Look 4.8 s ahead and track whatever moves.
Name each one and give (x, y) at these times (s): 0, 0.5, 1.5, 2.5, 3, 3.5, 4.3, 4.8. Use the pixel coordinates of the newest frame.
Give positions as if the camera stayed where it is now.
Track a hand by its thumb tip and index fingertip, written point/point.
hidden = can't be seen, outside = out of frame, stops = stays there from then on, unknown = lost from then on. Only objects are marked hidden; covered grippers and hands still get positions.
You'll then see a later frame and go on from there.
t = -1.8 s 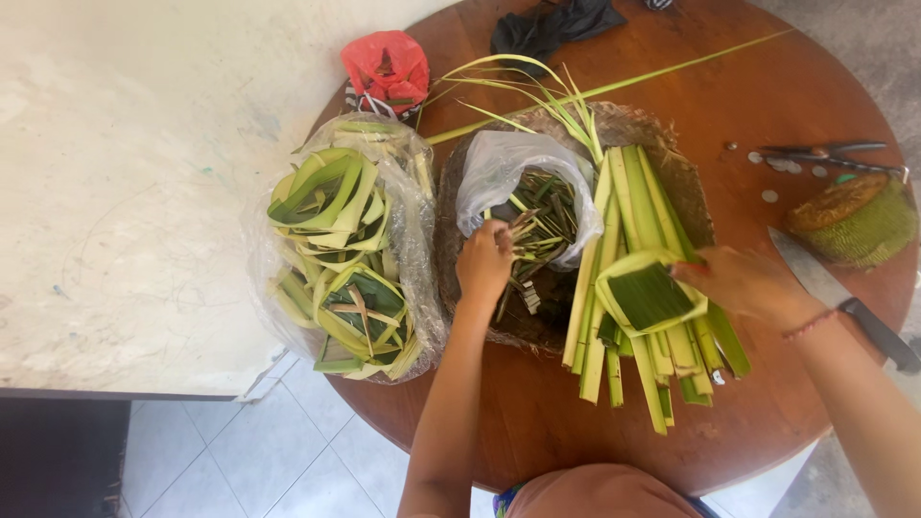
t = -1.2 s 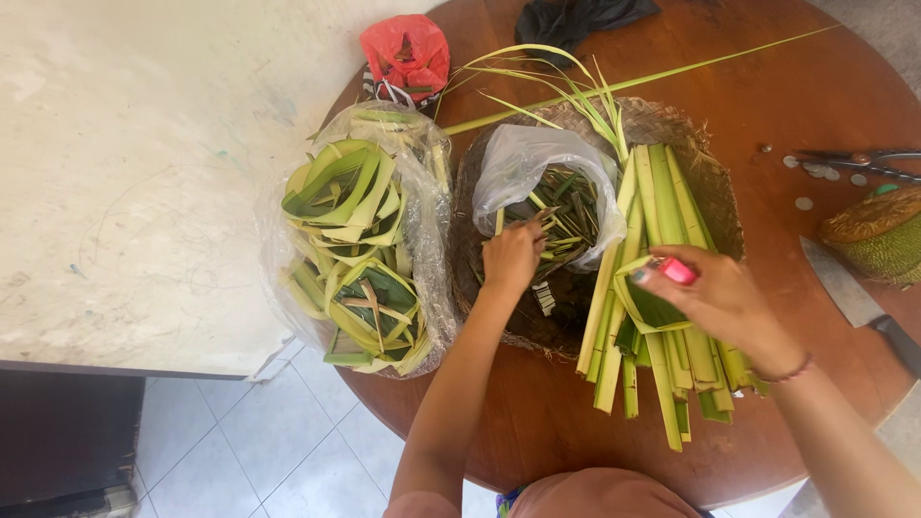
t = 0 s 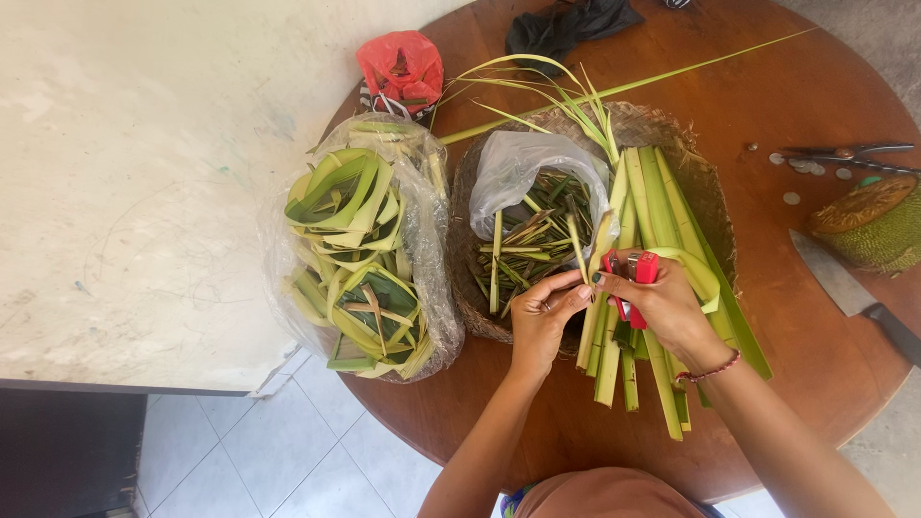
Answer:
red stapler: (636, 279) (658, 279) (697, 268) (707, 279) (712, 282) (718, 291) (753, 276) (815, 274)
short pale leaf strip: (578, 248) (537, 266) (619, 232) (628, 239) (634, 236) (630, 255) (673, 238) (725, 227)
short pale leaf strip: (600, 245) (630, 248) (668, 236) (681, 246) (688, 247) (691, 257) (727, 255) (789, 248)
small dark folded leaf piece: hidden hidden hidden (531, 257) (626, 282) (649, 292) hidden hidden
left hand: (584, 291)/(582, 273) (558, 276)/(558, 275) (568, 278)/(564, 271) (545, 261)/(544, 250) (616, 287)/(615, 276) (631, 288)/(634, 279) (631, 270)/(611, 278) (626, 282)/(613, 261)
right hand: (601, 280)/(601, 270) (617, 277)/(627, 266) (653, 264)/(667, 252) (663, 276)/(676, 261) (667, 276)/(682, 261) (668, 288)/(680, 276) (705, 277)/(722, 263) (755, 270)/(772, 268)

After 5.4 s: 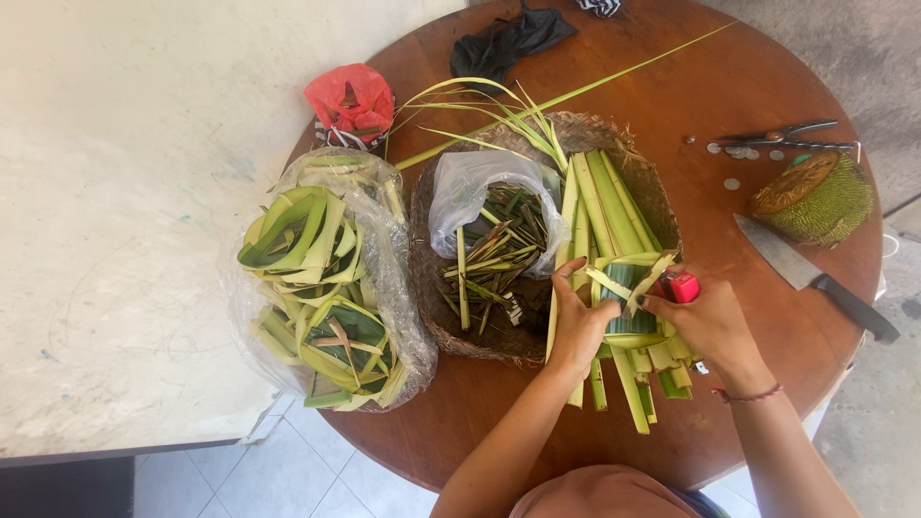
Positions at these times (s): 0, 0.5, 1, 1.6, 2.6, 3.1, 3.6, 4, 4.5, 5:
red stapler: (681, 286) (675, 293) (648, 329) (624, 317) (634, 315) (676, 309) (674, 324) (642, 353) (676, 335) (702, 322)
square palm-leaf tray with dark green base: (629, 299) (600, 300) (623, 314) (610, 313) (367, 346) (365, 355) stops
short pale leaf strip: (610, 285) (581, 277) (607, 300) (590, 295) (351, 332) stops
short pale leaf strip: (651, 281) (618, 267) (652, 297) (638, 297) (379, 338) stops
bunch of long palm leaf strips: (612, 248) (612, 248) (612, 248) (612, 248) (612, 248) (612, 248) (615, 276) stops
left hand: (614, 305)/(582, 261) (605, 290)/(597, 275) (622, 307)/(614, 293) (602, 306)/(598, 294) (335, 335)/(296, 318) (541, 338)/(537, 322) (587, 349)/(569, 322) (578, 344)/(568, 330) (585, 331)/(568, 329) (592, 322)/(581, 298)
right hand: (648, 301)/(656, 285) (647, 292)/(670, 273) (640, 343)/(641, 316) (623, 326)/(622, 322) (631, 326)/(638, 297) (645, 325)/(678, 339) (654, 342)/(679, 311) (626, 371)/(653, 338) (658, 345)/(678, 326) (669, 342)/(684, 335)

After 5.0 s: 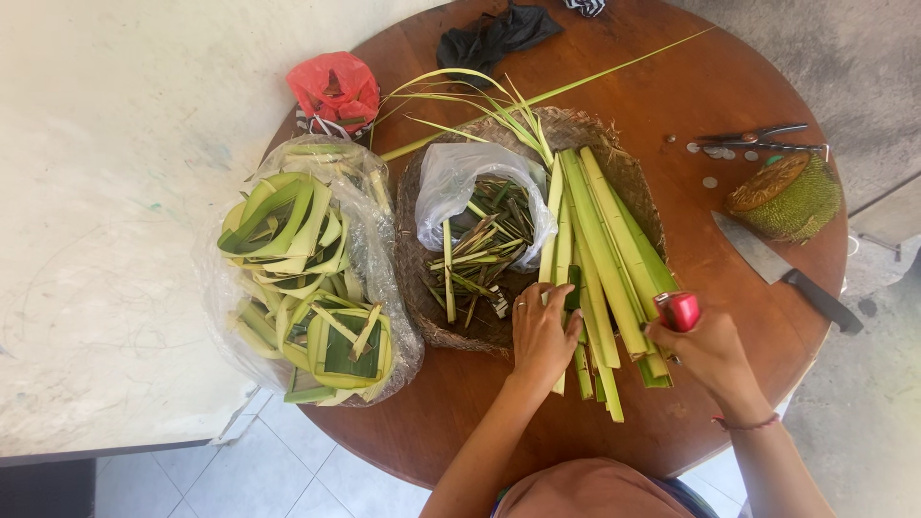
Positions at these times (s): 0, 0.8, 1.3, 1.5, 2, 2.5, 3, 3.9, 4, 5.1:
red stapler: (681, 311) (728, 329) (673, 339) (612, 341) (662, 327) (675, 324) (641, 317) (618, 328) (627, 317) (693, 259)
long pale palm leaf strip: hidden hidden hidden hidden hidden (563, 283) (552, 305) (584, 323) (586, 337) (594, 324)
left hand: (576, 312)/(566, 289) (615, 318)/(617, 326) (571, 311)/(580, 303) (568, 317)/(582, 304) (609, 335)/(588, 326) (594, 342)/(576, 317) (533, 324)/(549, 319) (581, 375)/(575, 336) (586, 388)/(578, 335) (506, 429)/(534, 386)
right hand: (650, 330)/(664, 323) (683, 325)/(709, 306) (654, 327)/(669, 306) (599, 358)/(620, 327) (651, 339)/(661, 308) (663, 336)/(678, 306) (611, 328)/(620, 309) (593, 340)/(596, 330) (599, 323)/(606, 309) (672, 233)/(672, 225)

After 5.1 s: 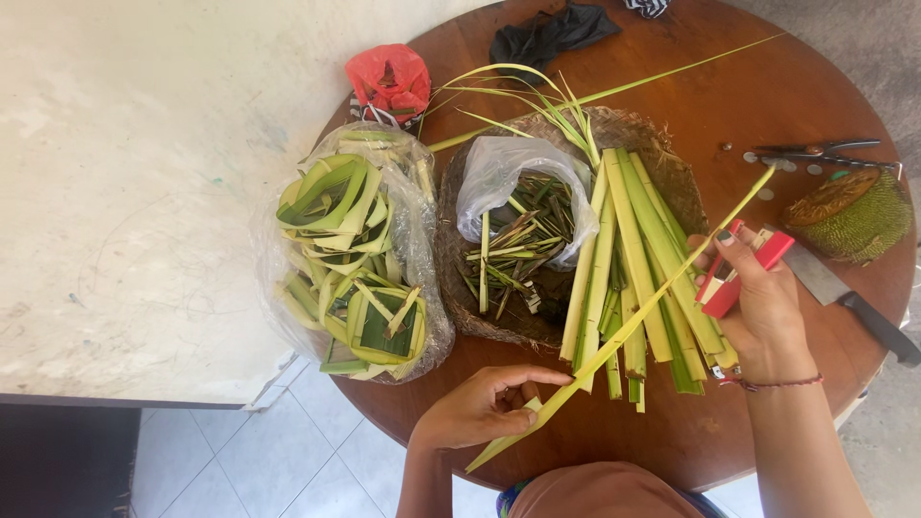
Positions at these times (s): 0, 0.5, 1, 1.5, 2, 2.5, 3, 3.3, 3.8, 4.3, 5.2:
red stapler: (745, 266) (762, 268) (685, 312) (676, 314) (704, 304) (683, 314) (708, 319) (743, 328) (742, 347) (667, 347) (618, 348)
long pale palm leaf strip: (633, 324) (629, 318) (566, 313) (541, 314) (532, 296) (520, 291) (529, 302) (554, 292) (537, 275) (520, 278) (547, 279)
left hand: (536, 418)/(567, 379) (514, 363)/(539, 349) (628, 300)/(622, 272) (599, 294)/(596, 276) (547, 275)/(550, 281) (591, 289)/(592, 289) (620, 312)/(613, 299) (663, 354)/(660, 333) (660, 368)/(662, 347) (602, 371)/(601, 364) (587, 366)/(574, 318)
right hand: (725, 238)/(725, 230) (736, 233)/(737, 223) (668, 278)/(675, 263) (655, 284)/(666, 260) (658, 292)/(688, 258) (636, 307)/(653, 279) (656, 318)/(678, 281) (687, 357)/(700, 303) (691, 369)/(695, 337) (631, 359)/(637, 332) (612, 348)/(598, 333)

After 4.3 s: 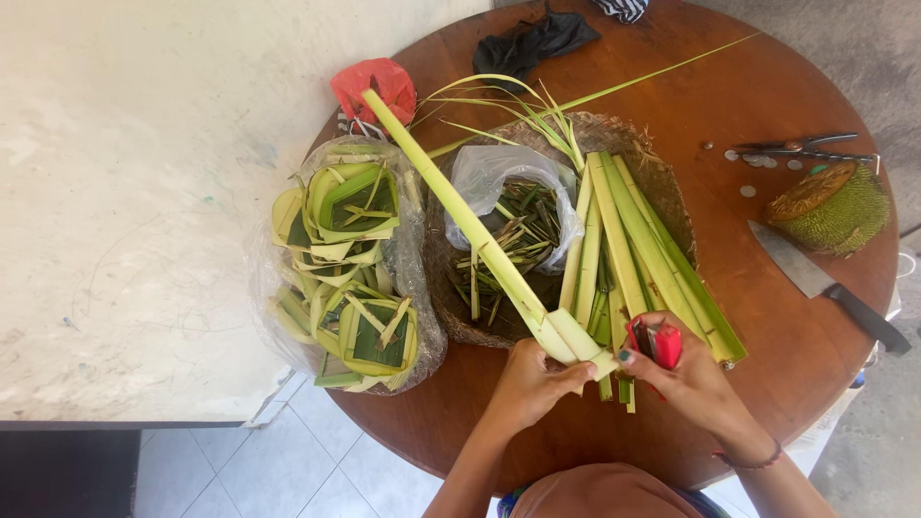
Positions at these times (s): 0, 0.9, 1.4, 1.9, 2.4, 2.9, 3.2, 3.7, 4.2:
red stapler: (658, 344) (609, 346) (649, 335) (655, 345) (642, 347) (624, 374) (621, 367) (650, 329) (646, 331)
long pale palm leaf strip: (511, 281) (537, 281) (515, 299) (562, 302) (580, 296) (615, 300) (628, 302) (582, 303) (566, 319)
left hand: (593, 370)/(593, 362) (579, 365)/(565, 318) (568, 321)/(575, 321) (593, 341)/(595, 331) (598, 364)/(598, 347) (594, 364)/(585, 349) (592, 366)/(583, 350) (612, 356)/(590, 299) (565, 316)/(576, 317)
right hand: (623, 357)/(628, 330) (603, 346)/(590, 332) (615, 349)/(630, 322) (621, 356)/(640, 312) (616, 365)/(634, 325) (619, 386)/(611, 347) (611, 378)/(604, 346) (615, 341)/(623, 321) (615, 343)/(641, 317)

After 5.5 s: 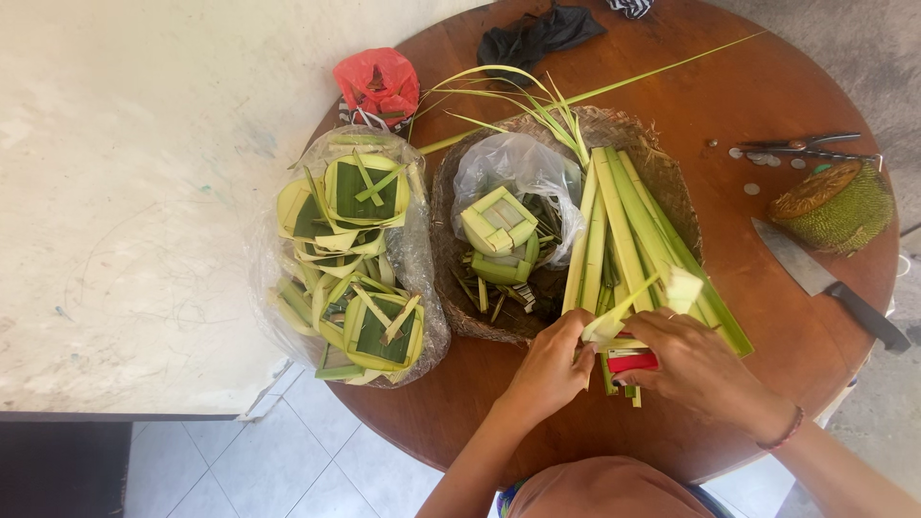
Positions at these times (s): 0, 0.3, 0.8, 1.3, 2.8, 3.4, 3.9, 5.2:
red stapler: (632, 363) (623, 352) (646, 322) (641, 339) (632, 357) (644, 360) (677, 337) (634, 331)
long pale palm leaf strip: (626, 308) (637, 312) (599, 304) (590, 330) (634, 294) (634, 300) (601, 313) (624, 359)
left hand: (595, 347)/(595, 329) (596, 351)/(596, 328) (617, 359)/(594, 301) (569, 318)/(580, 318) (597, 346)/(594, 325) (596, 351)/(598, 338) (576, 324)/(602, 326) (582, 322)/(586, 307)
right hand: (619, 379)/(620, 323) (616, 367)/(615, 337) (612, 334)/(618, 319) (615, 350)/(630, 328) (617, 373)/(611, 321) (635, 384)/(608, 335) (648, 330)/(666, 298) (619, 346)/(628, 296)

